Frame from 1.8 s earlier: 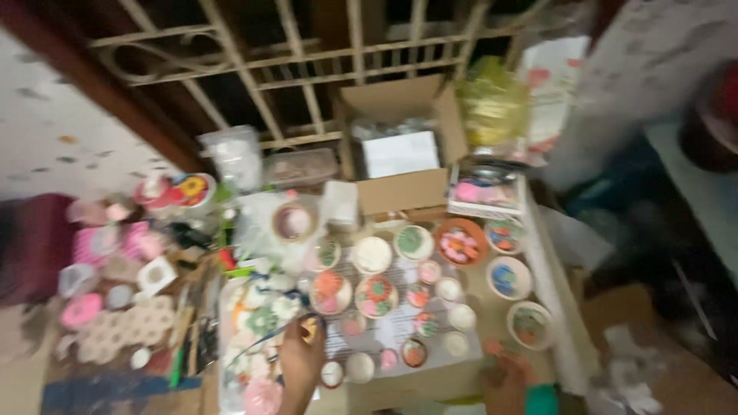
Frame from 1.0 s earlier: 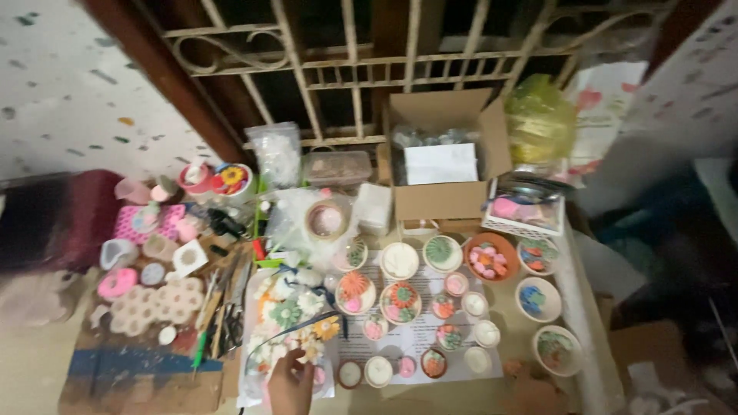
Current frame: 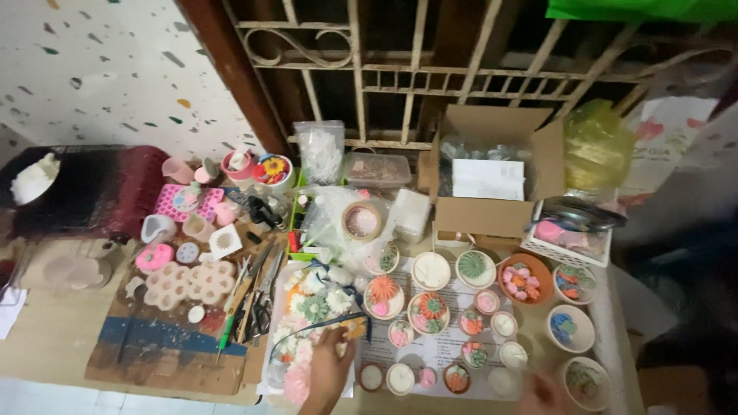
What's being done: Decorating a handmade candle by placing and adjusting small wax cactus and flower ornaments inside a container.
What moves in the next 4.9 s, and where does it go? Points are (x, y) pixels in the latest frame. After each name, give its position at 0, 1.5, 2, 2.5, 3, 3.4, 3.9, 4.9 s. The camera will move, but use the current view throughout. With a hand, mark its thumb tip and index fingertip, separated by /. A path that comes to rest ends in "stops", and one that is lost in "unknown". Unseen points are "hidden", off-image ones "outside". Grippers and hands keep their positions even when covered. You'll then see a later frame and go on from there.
pink wax flower: (381, 309) (381, 309) (381, 309) (381, 309) (381, 309) (381, 309) (381, 309) (390, 294)
left hand: (352, 344)/(346, 332) (383, 307)/(366, 282) (378, 300)/(370, 283) (371, 300)/(368, 289) (371, 313)/(366, 302) (384, 311)/(374, 304) (375, 313)/(367, 306) (340, 323)/(340, 319)

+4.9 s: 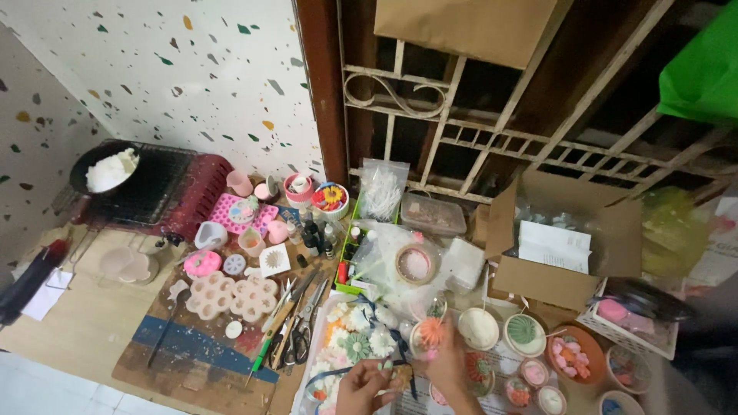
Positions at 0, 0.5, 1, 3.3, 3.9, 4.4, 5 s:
white candle pot with ribbed orange cactus: (430, 339) (496, 327) (516, 328) hidden (505, 377) (506, 381) (508, 383)
small green wax cactus: hidden (419, 322) (439, 320) (541, 370) (543, 375) stops
pink wax flower: (465, 353) (509, 352) (528, 359) hidden (515, 406) (516, 410) (519, 413)
left hand: (385, 373)/(383, 368) (417, 334)/(416, 302) (436, 342)/(429, 301) unknown
right hand: (412, 364)/(451, 308) (477, 371)/(546, 262) (492, 377)/(568, 260) (569, 387)/(555, 360) (566, 380)/(555, 349) (559, 380)/(553, 354) (562, 384)/(550, 355)

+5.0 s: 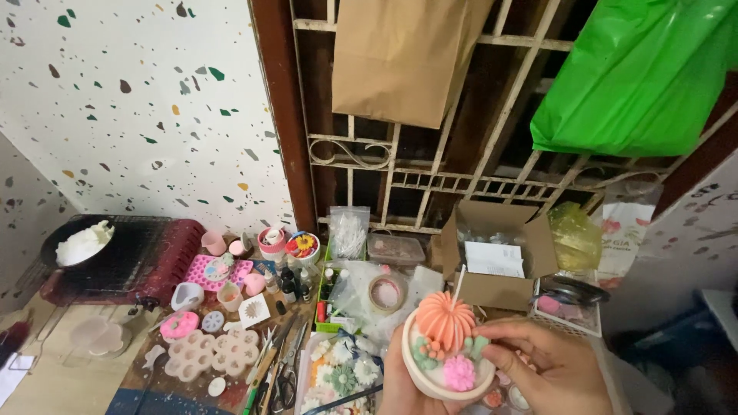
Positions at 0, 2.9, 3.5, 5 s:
white candle pot with ribbed orange cactus: (447, 349) (99, 380) (39, 376) hidden
small green wax cactus: (475, 347) hidden hidden (254, 387)
pink wax flower: (459, 372) (151, 400) (193, 370) hidden
left hand: (412, 313)/(464, 307) (145, 399)/(175, 383) (120, 372)/(150, 356) unknown
right hand: (487, 347)/(479, 330) (169, 413)/(189, 387) (207, 383)/(217, 373) (248, 396)/(264, 381)

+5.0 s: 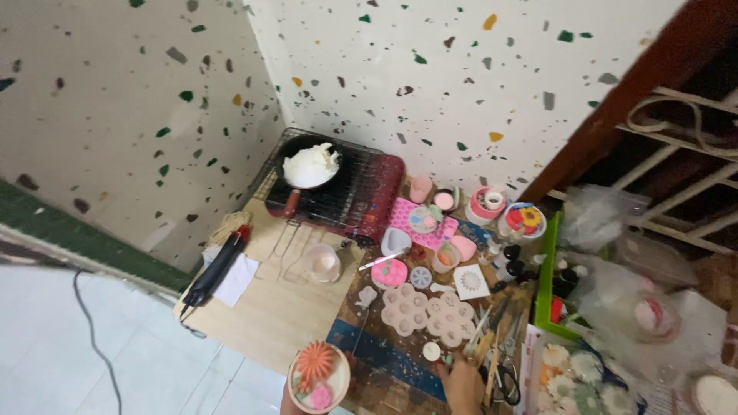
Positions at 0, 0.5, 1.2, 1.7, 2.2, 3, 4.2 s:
white candle pot with ribbed orange cactus: hidden (301, 375) (308, 307) (302, 303) stops
small green wax cactus: (447, 360) (404, 343) (347, 322) (322, 310) hidden hidden (316, 308)
pink wax flower: hidden (305, 393) (307, 321) (302, 317) (300, 320) hidden hidden
right hand: (442, 368)/(456, 357) (440, 374)/(449, 366) (357, 321)/(359, 322) (322, 316)/(325, 308) (315, 316)/(314, 308) (314, 315)/(318, 298) (422, 383)/(426, 384)

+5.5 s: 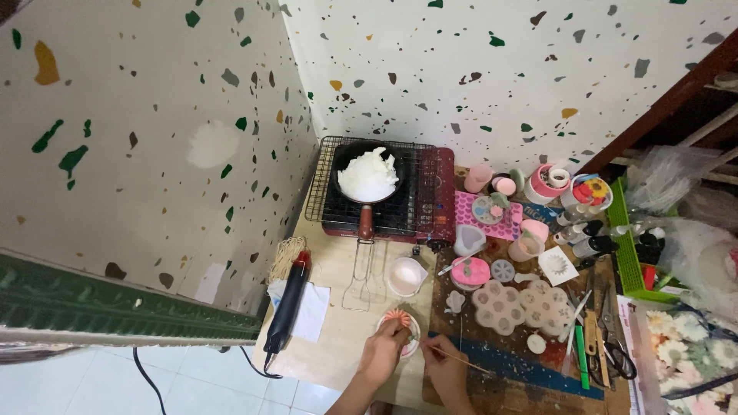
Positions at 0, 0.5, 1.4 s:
thin wooden stick: (458, 360) (454, 366) (448, 371)

